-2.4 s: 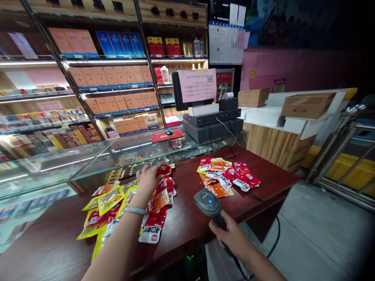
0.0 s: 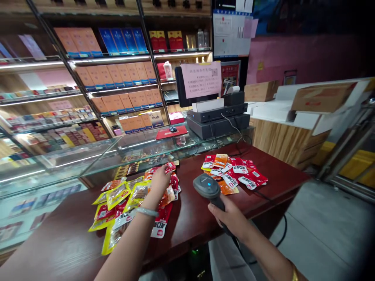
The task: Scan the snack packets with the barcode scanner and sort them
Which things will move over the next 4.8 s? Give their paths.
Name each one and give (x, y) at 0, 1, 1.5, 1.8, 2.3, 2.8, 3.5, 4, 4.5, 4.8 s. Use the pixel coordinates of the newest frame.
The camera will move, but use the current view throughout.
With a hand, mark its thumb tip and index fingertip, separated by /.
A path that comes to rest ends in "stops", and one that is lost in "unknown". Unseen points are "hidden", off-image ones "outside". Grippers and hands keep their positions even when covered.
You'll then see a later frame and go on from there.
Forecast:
handheld barcode scanner: (208, 189) (201, 178) (208, 176) (213, 175) (216, 174) (214, 178) (216, 183) (220, 180) (224, 181) (228, 181)
red and white snack packet: (168, 168) (176, 166) (188, 166) (213, 158) (226, 162) stops
orange snack packet: hidden hidden hidden hidden hidden (191, 165) (198, 167) (207, 162) (235, 152) (247, 166)
left hand: (170, 172)/(169, 167) (174, 171)/(170, 168) (185, 171)/(180, 168) (212, 165)/(207, 164) (185, 165)/(177, 160) (180, 174)/(181, 171) (187, 178)/(186, 169) (191, 173)/(189, 167) (215, 168)/(209, 168) (215, 171)/(211, 166)
right hand: (206, 203)/(209, 204) (198, 190)/(201, 189) (204, 187)/(207, 188) (210, 185)/(212, 185) (214, 183)/(215, 188) (212, 187)/(213, 190) (215, 193)/(215, 195) (219, 191)/(219, 193) (221, 190)/(219, 189) (224, 192)/(224, 192)

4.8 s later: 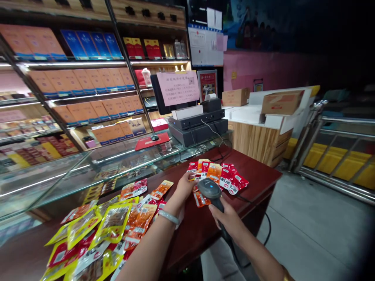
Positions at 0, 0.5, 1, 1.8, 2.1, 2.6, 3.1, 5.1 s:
handheld barcode scanner: (210, 190) (205, 195) (200, 194) (207, 195) (203, 198) (202, 201) (200, 205) (193, 216)
orange snack packet: (162, 190) (165, 186) (179, 181) (205, 171) (208, 174) hidden hidden hidden
orange snack packet: (141, 217) (141, 217) (141, 217) (141, 217) (148, 217) (217, 189) stops
red and white snack packet: (162, 219) (162, 219) (162, 219) (162, 219) (162, 219) (163, 218) (175, 218) (182, 183)
orange snack packet: hidden hidden hidden hidden hidden (140, 221) (140, 221) (150, 211)
left hand: (198, 180)/(194, 175) (164, 192)/(156, 188) unknown
right hand: (207, 203)/(208, 203) (202, 209)/(205, 209) (197, 209)/(201, 208) (206, 209)/(207, 207) (202, 213)/(204, 213) (201, 216)/(203, 215) (199, 222)/(200, 217) (192, 236)/(194, 230)

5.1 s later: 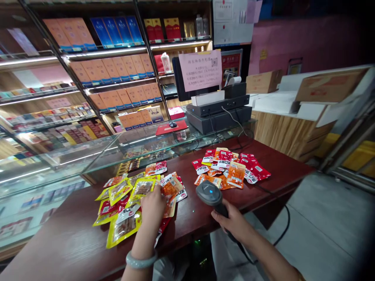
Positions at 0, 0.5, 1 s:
orange snack packet: (171, 186) (184, 183) (207, 171)
left hand: (166, 195)/(161, 191) (181, 187)/(176, 184) (189, 188)/(184, 177)

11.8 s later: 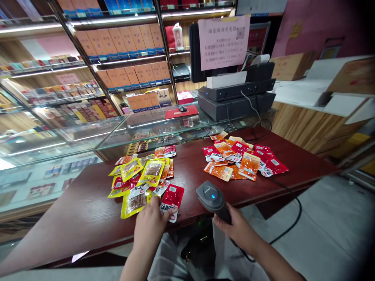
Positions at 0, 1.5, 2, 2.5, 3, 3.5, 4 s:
handheld barcode scanner: (212, 198) (221, 185) (202, 157) (199, 144) (190, 141) (188, 142) (187, 144)
red and white snack packet: (172, 201) (219, 154) (219, 154) hidden hidden hidden hidden
red and white snack packet: (169, 151) (169, 151) (169, 151) (180, 152) (176, 146) (189, 154) (189, 154)
orange snack packet: (159, 153) (159, 153) (159, 153) (159, 153) (159, 153) (159, 153) (177, 154)
left hand: (171, 207)/(160, 204) (195, 170)/(192, 163) (182, 157)/(176, 155) (180, 159)/(173, 157) (172, 153)/(170, 153) (178, 154)/(172, 148) (177, 154)/(172, 157)
right hand: (212, 216)/(212, 212) (219, 199)/(217, 192) (202, 172)/(203, 168) (190, 144)/(195, 147) (191, 150)/(191, 150) (190, 151)/(192, 152) (189, 153)/(193, 154)

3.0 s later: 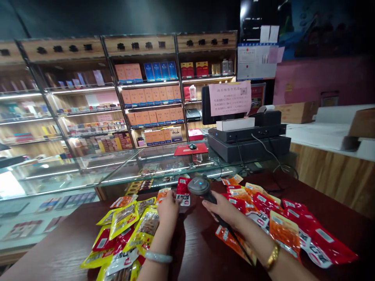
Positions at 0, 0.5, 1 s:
red and white snack packet: (183, 192) (199, 207) (199, 207)
orange snack packet: (163, 195) (163, 195) (184, 200)
left hand: (178, 199)/(176, 199) (185, 200)/(179, 192) (183, 201)/(177, 204)
right hand: (201, 201)/(201, 199) (200, 203)/(202, 203) (199, 206)/(203, 206)

